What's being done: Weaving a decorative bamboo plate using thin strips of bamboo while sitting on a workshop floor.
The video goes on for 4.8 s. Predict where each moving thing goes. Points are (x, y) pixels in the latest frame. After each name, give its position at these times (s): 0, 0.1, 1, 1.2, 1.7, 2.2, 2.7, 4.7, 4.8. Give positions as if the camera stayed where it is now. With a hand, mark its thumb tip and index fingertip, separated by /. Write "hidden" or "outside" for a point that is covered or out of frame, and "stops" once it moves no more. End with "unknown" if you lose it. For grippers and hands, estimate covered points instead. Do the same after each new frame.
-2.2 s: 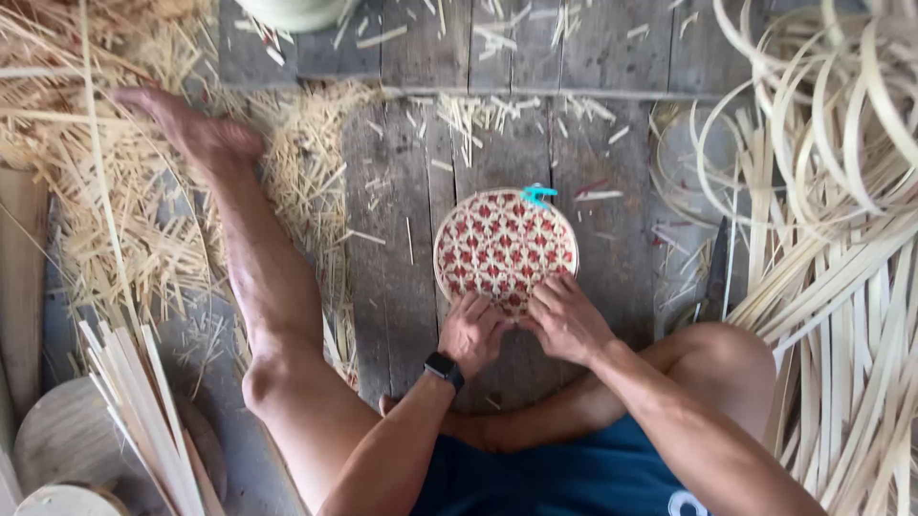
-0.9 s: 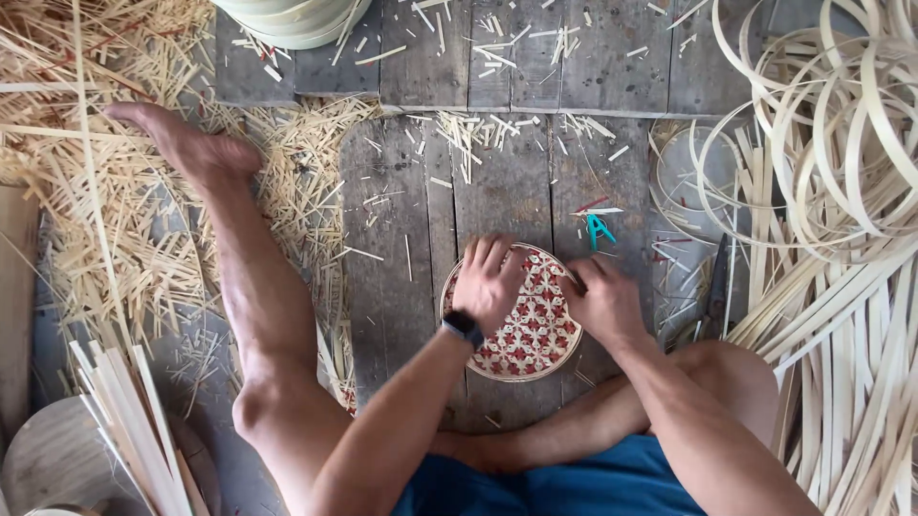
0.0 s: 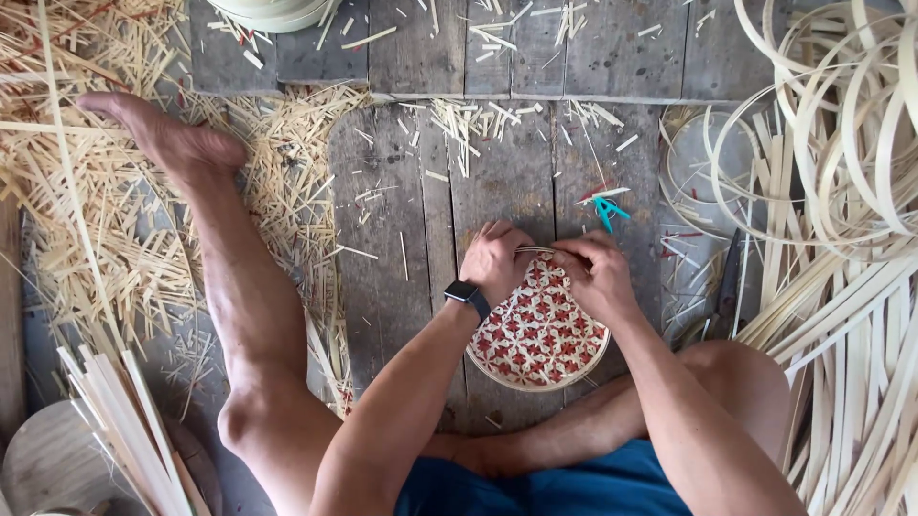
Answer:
red and cream woven bamboo plate: (536, 320) (540, 321) (535, 338) (535, 337) (533, 334) (541, 326) (526, 305) outside outside
left hand: (529, 251)/(526, 247) (530, 250)/(525, 248) (464, 304)/(461, 296) (465, 303)/(462, 302) (462, 315)/(461, 310) (481, 354)/(489, 331) (500, 356)/(492, 343) unknown
right hand: (558, 259)/(556, 247) (559, 257)/(555, 247) (600, 311)/(605, 291) (601, 306)/(602, 289) (598, 320)/(602, 285) (529, 381)/(536, 354) (540, 357)/(548, 351) (809, 407)/(810, 393) (804, 414)/(809, 402)

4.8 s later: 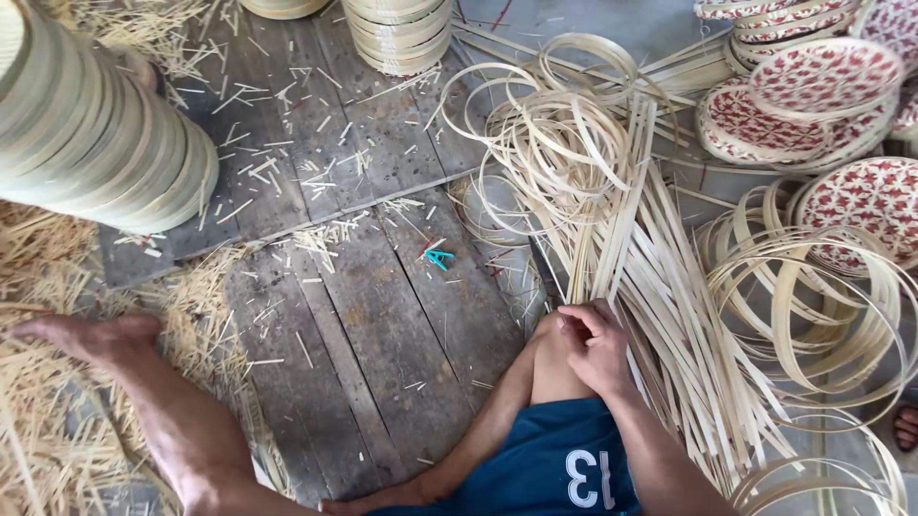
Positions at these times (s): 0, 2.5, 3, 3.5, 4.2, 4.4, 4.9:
red and cream woven bamboo plate: hidden outside outside outside (344, 287) (341, 282) (311, 254)
thin bamboo rim hoop: hidden hidden hidden hidden hidden (583, 113) (351, 263)
left hand: (194, 488)/(181, 471) outside (389, 347)/(388, 341) (335, 319)/(331, 311) (289, 313)/(299, 305) (298, 305)/(297, 300) (278, 254)/(294, 248)
right hand: (567, 315)/(564, 305) (518, 320)/(512, 304) outside outside (542, 149)/(561, 116) (577, 164)/(581, 160) (401, 333)/(383, 323)

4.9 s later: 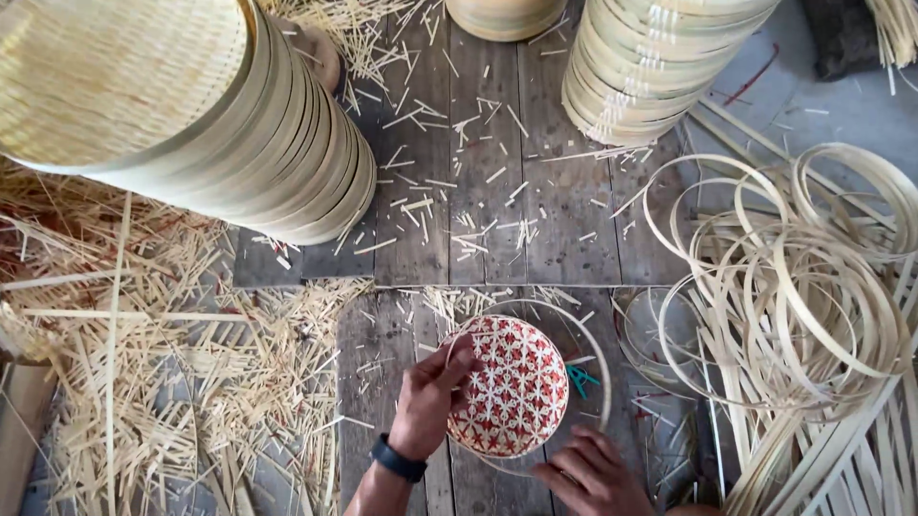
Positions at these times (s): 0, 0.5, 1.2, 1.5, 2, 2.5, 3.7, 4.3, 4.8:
teal plastic clip: (581, 380) (581, 380) hidden hidden hidden (582, 380) (514, 336) (516, 327) (515, 327)
thin bamboo rim hoop: (528, 384) (508, 382) (513, 409) (508, 396) (504, 391) (505, 394) (498, 402) (502, 389) (500, 388)
left hand: (461, 357)/(469, 339) (433, 356)/(445, 345) (449, 346)/(451, 344) (466, 330)/(474, 321) (478, 329)/(478, 323) (479, 332)/(485, 323) (463, 482)/(461, 460) (464, 459)/(478, 447) (476, 457)/(475, 436)
right hand: (558, 487)/(542, 467) (575, 368)/(575, 354) (546, 343)/(546, 336) (530, 331)/(524, 328) (527, 331)/(532, 336) (581, 400)/(591, 368) (523, 481)/(528, 465) (540, 465)/(525, 459) (520, 465)/(516, 443)

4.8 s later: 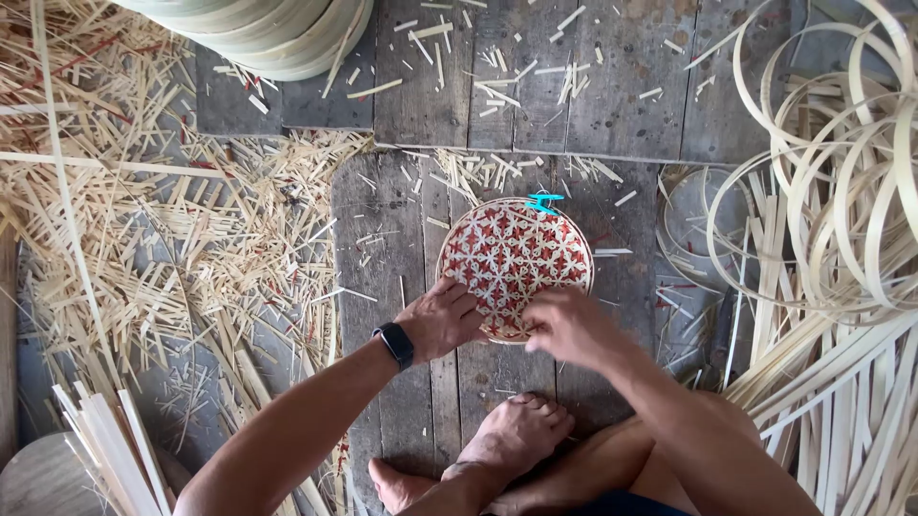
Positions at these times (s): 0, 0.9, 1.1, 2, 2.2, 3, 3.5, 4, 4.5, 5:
teal plastic clip: (544, 204) (492, 195) (492, 196) (489, 195) (495, 199) (465, 209) stops
left hand: (482, 339)/(482, 317) (489, 335)/(486, 321) (489, 336)/(487, 322) (489, 337)/(485, 321) (493, 338)/(481, 319) (508, 334)/(497, 317) (509, 328)/(498, 312) (508, 338)/(497, 317) (508, 333)/(492, 315) (505, 332)/(503, 315)
right hand: (528, 349)/(525, 328) (535, 339)/(530, 336) (533, 339)/(523, 333) (526, 334)/(526, 330) (525, 345)/(530, 332) (504, 187)/(500, 186) (504, 190)/(507, 192) (554, 184)/(565, 187) (584, 230)/(599, 233) (556, 331)/(543, 320)

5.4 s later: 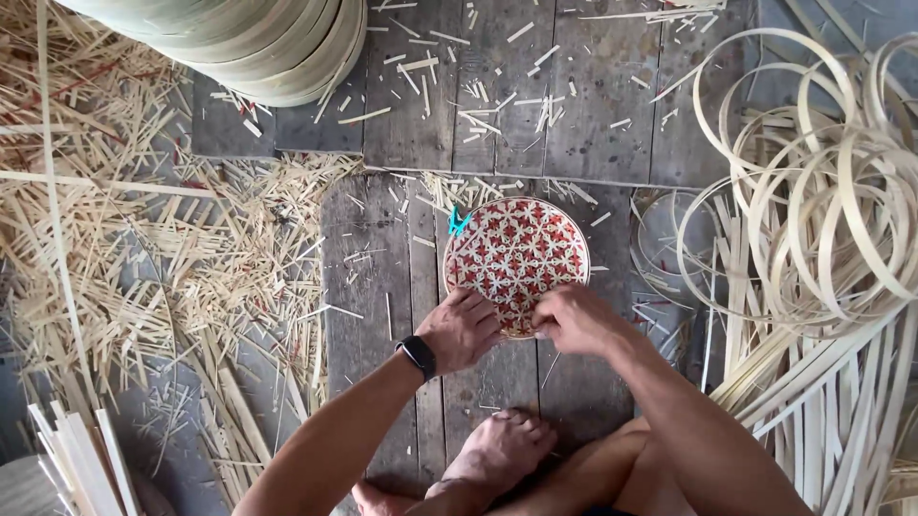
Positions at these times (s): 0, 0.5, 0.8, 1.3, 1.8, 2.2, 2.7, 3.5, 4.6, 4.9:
teal plastic clip: (458, 222) (446, 236) (443, 239) (452, 233) (448, 245) (442, 239) (445, 237) (446, 234) (439, 214) (454, 190)
red and cream woven bamboo plate: (516, 267) (516, 264) (514, 270) (511, 278) (512, 272) (511, 269) (514, 262) (515, 259) (510, 253) (508, 247)
thin bamboo rim hoop: (516, 267) (516, 264) (514, 270) (511, 278) (512, 272) (511, 269) (514, 262) (515, 259) (510, 253) (508, 247)
left hand: (498, 338)/(493, 325) (492, 338)/(487, 323) (493, 340)/(487, 323) (493, 347)/(481, 328) (486, 345)/(487, 329) (487, 334)/(474, 326) (471, 325)/(494, 293) (466, 328)/(481, 306) (495, 327)/(498, 309) (464, 288)/(449, 254)
right hand: (548, 326)/(538, 327) (555, 331)/(550, 343) (478, 257)/(456, 222) (469, 229)/(459, 216) (504, 356)/(510, 336) (516, 345)/(513, 337) (511, 318)/(513, 312) (507, 323)/(512, 315) (527, 326)/(522, 315) (509, 327)/(509, 318)

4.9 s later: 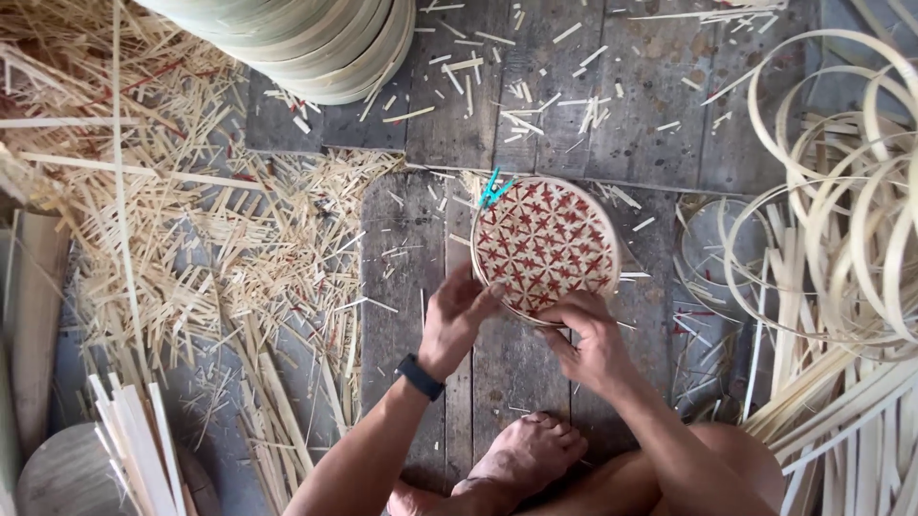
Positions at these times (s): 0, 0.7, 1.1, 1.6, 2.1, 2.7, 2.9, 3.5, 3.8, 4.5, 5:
teal plastic clip: (493, 191) (485, 210) (488, 213) (491, 210) (498, 209) (511, 227) (506, 226) (494, 219) (474, 255) (471, 244) (470, 243)
red and cream woven bamboo plate: (545, 249) (543, 251) (543, 255) (545, 255) (550, 255) (572, 271) (569, 271) (557, 271) (556, 283) (546, 271) (545, 256)
thin bamboo rim hoop: (545, 249) (543, 251) (543, 255) (545, 255) (550, 255) (572, 271) (569, 271) (557, 271) (556, 283) (546, 271) (545, 256)
left hand: (499, 289)/(485, 254) (504, 303)/(502, 311) (504, 304)/(498, 311) (511, 306)/(505, 313) (512, 303)/(503, 310) (556, 324)/(553, 307) (554, 322)/(552, 306) (507, 336)/(503, 315) (550, 354)/(546, 329) (532, 351)/(534, 337) (527, 339)/(519, 335)
right hand: (541, 329)/(542, 321) (540, 327)/(534, 320) (544, 323)/(535, 322) (549, 330)/(539, 324) (552, 336)/(548, 326) (586, 325)/(590, 308) (584, 325)/(587, 309) (572, 352)/(578, 343) (566, 350)/(575, 330) (550, 359)/(554, 350) (537, 335)/(545, 331)

